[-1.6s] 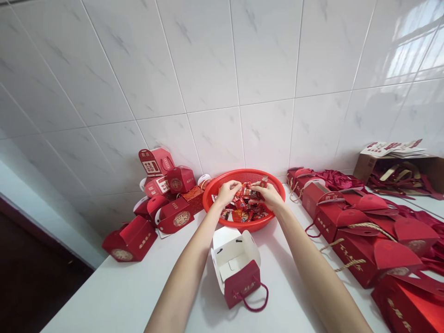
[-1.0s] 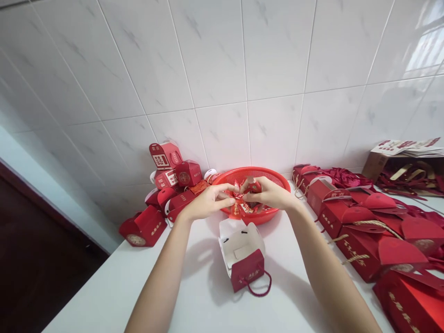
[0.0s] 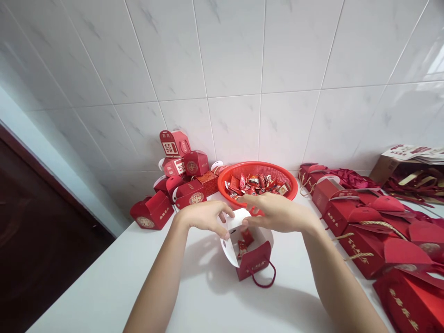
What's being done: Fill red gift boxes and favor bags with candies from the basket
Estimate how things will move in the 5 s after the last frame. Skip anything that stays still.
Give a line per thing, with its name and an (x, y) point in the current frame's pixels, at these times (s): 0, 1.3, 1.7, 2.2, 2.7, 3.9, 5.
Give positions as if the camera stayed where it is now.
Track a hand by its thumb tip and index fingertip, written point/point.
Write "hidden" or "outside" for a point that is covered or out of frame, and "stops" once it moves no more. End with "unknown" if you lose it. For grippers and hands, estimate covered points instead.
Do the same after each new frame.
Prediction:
red gift box with cord handles: (248, 248) (247, 255) (238, 260) (231, 247) (254, 233) outside outside
left hand: (227, 239)/(236, 223) (244, 246)/(252, 227) (238, 252)/(242, 236) (231, 239)/(230, 226) (248, 199)/(252, 184) (242, 202)/(248, 192) (169, 201)/(166, 201)
right hand: (245, 221)/(239, 211) (259, 258)/(256, 237) (260, 262)/(267, 255) (254, 246)/(256, 238) (250, 204)/(256, 204) outside (285, 252)/(284, 252)

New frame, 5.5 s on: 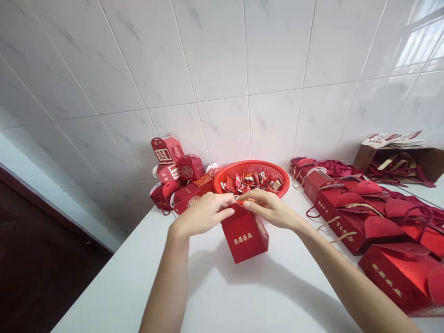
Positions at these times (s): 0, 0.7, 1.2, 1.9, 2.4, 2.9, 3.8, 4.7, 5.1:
red gift box with gold emblem: (245, 232) (255, 242) (252, 240) (240, 242) (244, 236) stops
white and brown snack packet: hidden hidden hidden hidden hidden hidden (261, 193) (251, 175) (243, 179)
left hand: (235, 210)/(231, 216) (249, 244)/(239, 240) (248, 232)/(244, 228) (237, 230)/(230, 229) (238, 219)/(235, 215) (235, 210)/(236, 202) (254, 184)/(253, 181) (247, 179)/(247, 178) (245, 176)/(239, 174)
right hand: (244, 203)/(238, 203) (267, 253)/(272, 236) (262, 260)/(272, 240) (264, 254)/(257, 227) (267, 183)/(267, 184) (259, 186)/(261, 181) (249, 173)/(254, 176) (254, 175)/(256, 174) (255, 188)/(255, 188)

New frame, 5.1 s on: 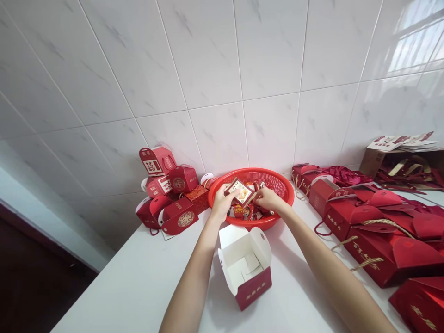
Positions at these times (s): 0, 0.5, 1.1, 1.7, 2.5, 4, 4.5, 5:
red gift box with gold emblem: (246, 268) (246, 268) (246, 268) (246, 268) (246, 268) (260, 279) (260, 279) (260, 284)
white and brown snack packet: (240, 192) (238, 195) (239, 195) (233, 190) (236, 211) (259, 274) hidden hidden
left hand: (242, 189)/(236, 186) (242, 192)/(235, 188) (244, 192)/(236, 188) (237, 188)/(230, 181) (241, 213)/(239, 194) (241, 280)/(247, 248) (253, 275)/(247, 252) (252, 278)/(252, 246)
right hand: (255, 201)/(255, 202) (260, 221)/(254, 214) (262, 220)/(254, 221) (253, 188)/(258, 186) (254, 211)/(260, 212) (271, 279)/(266, 246) (270, 261)/(261, 244) (262, 300)/(259, 256)

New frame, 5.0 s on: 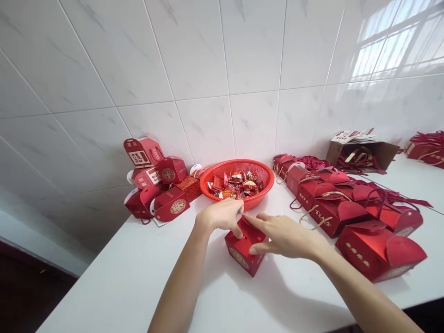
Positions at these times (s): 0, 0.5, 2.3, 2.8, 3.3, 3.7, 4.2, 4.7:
red gift box with gold emblem: (247, 247) (250, 243) hidden hidden hidden hidden (443, 243) (443, 243)
red gift box with gold emblem: (171, 204) (171, 204) (171, 204) (171, 204) (175, 201) (179, 197) (254, 219) (256, 225)
left hand: (241, 239)/(240, 218) (248, 238)/(238, 225) (216, 186)/(216, 178) unknown
right hand: (248, 251)/(246, 225) (242, 248)/(253, 228) (352, 228)/(348, 210) (267, 240)/(259, 233) (265, 244)/(257, 241) (268, 244)/(260, 241) (275, 227)/(265, 205) (262, 227)/(262, 211)

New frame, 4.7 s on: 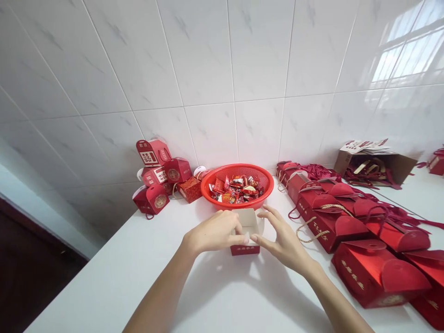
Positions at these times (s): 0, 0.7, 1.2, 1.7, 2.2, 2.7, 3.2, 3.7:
red gift box with gold emblem: (245, 232) (232, 242) (238, 237) (233, 231) stops
left hand: (252, 239)/(239, 246) (227, 259)/(227, 236) (237, 244)/(237, 225) (233, 203)/(233, 204) (229, 212)/(234, 197) (237, 210)/(238, 201) (243, 208)/(242, 203) (238, 182)/(240, 188)
right hand: (253, 234)/(255, 219) (248, 256)/(242, 222) (256, 237)/(248, 210) (245, 186)/(243, 186) unknown

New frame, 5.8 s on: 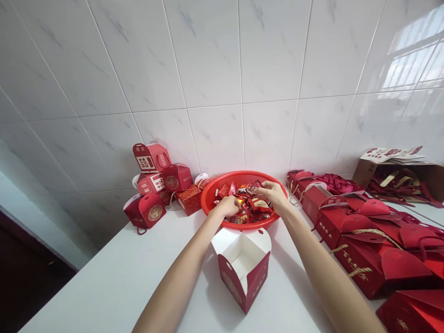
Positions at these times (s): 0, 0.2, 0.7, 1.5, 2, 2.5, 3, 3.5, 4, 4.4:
left hand: (233, 211)/(239, 211) (230, 215)/(232, 213) (230, 220)/(232, 216) (235, 222)/(234, 218) (236, 206)/(241, 200) (239, 194)/(241, 188) (238, 194)/(241, 190) (237, 194)/(240, 189) (238, 194)/(239, 190) (238, 193)/(236, 189)

